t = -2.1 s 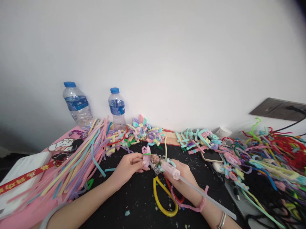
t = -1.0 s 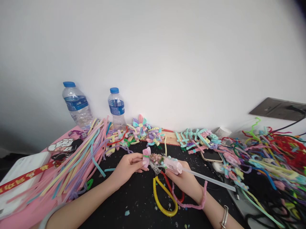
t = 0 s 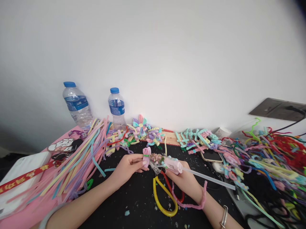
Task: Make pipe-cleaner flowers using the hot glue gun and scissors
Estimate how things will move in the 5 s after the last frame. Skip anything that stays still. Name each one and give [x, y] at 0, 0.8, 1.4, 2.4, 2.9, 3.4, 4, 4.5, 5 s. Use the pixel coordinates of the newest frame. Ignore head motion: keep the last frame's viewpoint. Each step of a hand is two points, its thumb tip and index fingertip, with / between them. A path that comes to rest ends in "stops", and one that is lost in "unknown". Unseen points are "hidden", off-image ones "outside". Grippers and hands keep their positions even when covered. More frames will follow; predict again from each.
pink hot glue gun: [169, 164] [170, 163] [166, 170] [166, 170] stops
right hand: [167, 168]/[172, 175] [167, 167]/[172, 175] [165, 175]/[168, 177] stops

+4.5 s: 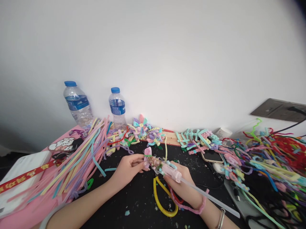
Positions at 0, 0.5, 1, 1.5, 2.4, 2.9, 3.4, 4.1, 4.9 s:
pink hot glue gun: [168, 170] [168, 169] [166, 171] [167, 170] [178, 149] [178, 148] [183, 153] stops
pink pipe-cleaner bundle with green tie: [147, 158] [147, 157] [147, 158] [147, 157] [144, 153] [145, 154] [146, 156] [143, 158] [135, 158]
pale yellow pipe cleaner: [166, 151] [166, 151] [166, 151] [166, 151] [166, 151] [166, 151] [166, 151] [169, 149] [188, 190]
long pink pipe cleaner: [197, 211] [197, 211] [197, 212] [197, 212] [198, 203] [196, 202] [197, 208] [196, 206] outside
left hand: [148, 161]/[150, 159] [147, 161]/[149, 159] [146, 163]/[150, 162] [145, 162]/[149, 159] [145, 157]/[147, 154] [144, 157]/[146, 154] [146, 159]/[146, 159] [144, 161]/[138, 159] [138, 158]/[130, 158]
right hand: [167, 174]/[169, 177] [167, 173]/[169, 176] [166, 175]/[170, 178] [166, 173]/[169, 176] [180, 155]/[180, 149] [184, 157]/[182, 145] [168, 165]/[164, 160] [166, 159]/[164, 163] [184, 154]/[181, 155]

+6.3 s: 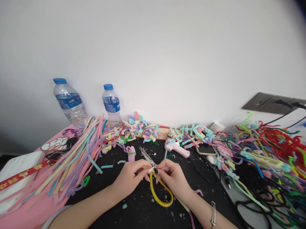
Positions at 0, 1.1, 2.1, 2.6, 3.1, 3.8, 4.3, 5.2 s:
pale yellow pipe cleaner: [176, 197] [176, 186] [175, 184] [174, 185] [169, 173] [173, 177] [174, 174] [172, 159]
left hand: [151, 169]/[153, 171] [150, 171]/[154, 171] [152, 166]/[152, 167] [155, 172]/[155, 175] [151, 163]/[149, 172] [153, 167]/[154, 173] [150, 161]/[150, 168] [154, 171]/[154, 174]
right hand: [155, 170]/[157, 173] [158, 169]/[159, 169] [157, 171]/[159, 172] [155, 175]/[157, 179] [163, 170]/[158, 166] [159, 170]/[160, 176] [162, 167]/[163, 174] [167, 159]/[168, 170]

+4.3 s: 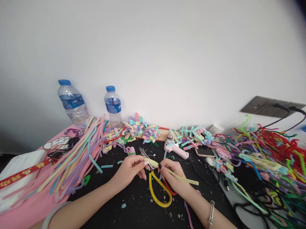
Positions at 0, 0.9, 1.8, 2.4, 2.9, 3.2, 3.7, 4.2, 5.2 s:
pink hot glue gun: [175, 148] [175, 148] [175, 148] [175, 148] [172, 147] [175, 146] [179, 149] [169, 156] [166, 157]
pale yellow pipe cleaner: [173, 174] [171, 160] [171, 158] [152, 144] [151, 140] [148, 140] [145, 140] [151, 142] [153, 142]
left hand: [150, 161]/[150, 168] [153, 170]/[153, 174] [153, 171]/[152, 177] [146, 160]/[148, 165] [142, 156]/[144, 161] [140, 155]/[143, 158] [139, 154]/[141, 158] [140, 157]/[144, 160] [140, 158]/[145, 161]
right hand: [161, 167]/[162, 175] [166, 160]/[167, 170] [166, 160]/[165, 168] [173, 156]/[169, 151] [178, 154]/[176, 143] [177, 152]/[176, 144] [172, 153]/[173, 149] [165, 163]/[167, 166] [163, 165]/[165, 166]

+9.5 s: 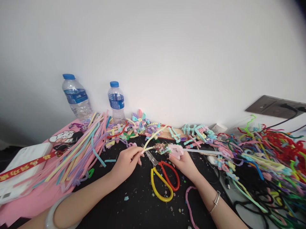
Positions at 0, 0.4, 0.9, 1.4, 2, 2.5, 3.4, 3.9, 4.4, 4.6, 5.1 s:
pale yellow pipe cleaner: [152, 137] [150, 136] [153, 136] [155, 137] [156, 138] [156, 138] [155, 137] [155, 137] [154, 136] [153, 136] [166, 146]
left hand: [141, 152]/[145, 155] [140, 150]/[144, 153] [141, 152]/[145, 154] [139, 153]/[145, 153] [140, 153]/[146, 154] [140, 154]/[146, 154] [140, 153]/[145, 153] [139, 152]/[145, 153] [139, 152]/[145, 153] [140, 152]/[145, 154] [146, 159]/[149, 166]
right hand: [169, 155]/[169, 155] [171, 153]/[174, 158] [175, 151]/[175, 146] [171, 156]/[169, 157] [169, 159]/[168, 160] [169, 158]/[170, 161] [170, 156]/[168, 156] [170, 155]/[168, 152] [170, 154]/[170, 155] [172, 151]/[173, 153] [172, 155]/[172, 144]

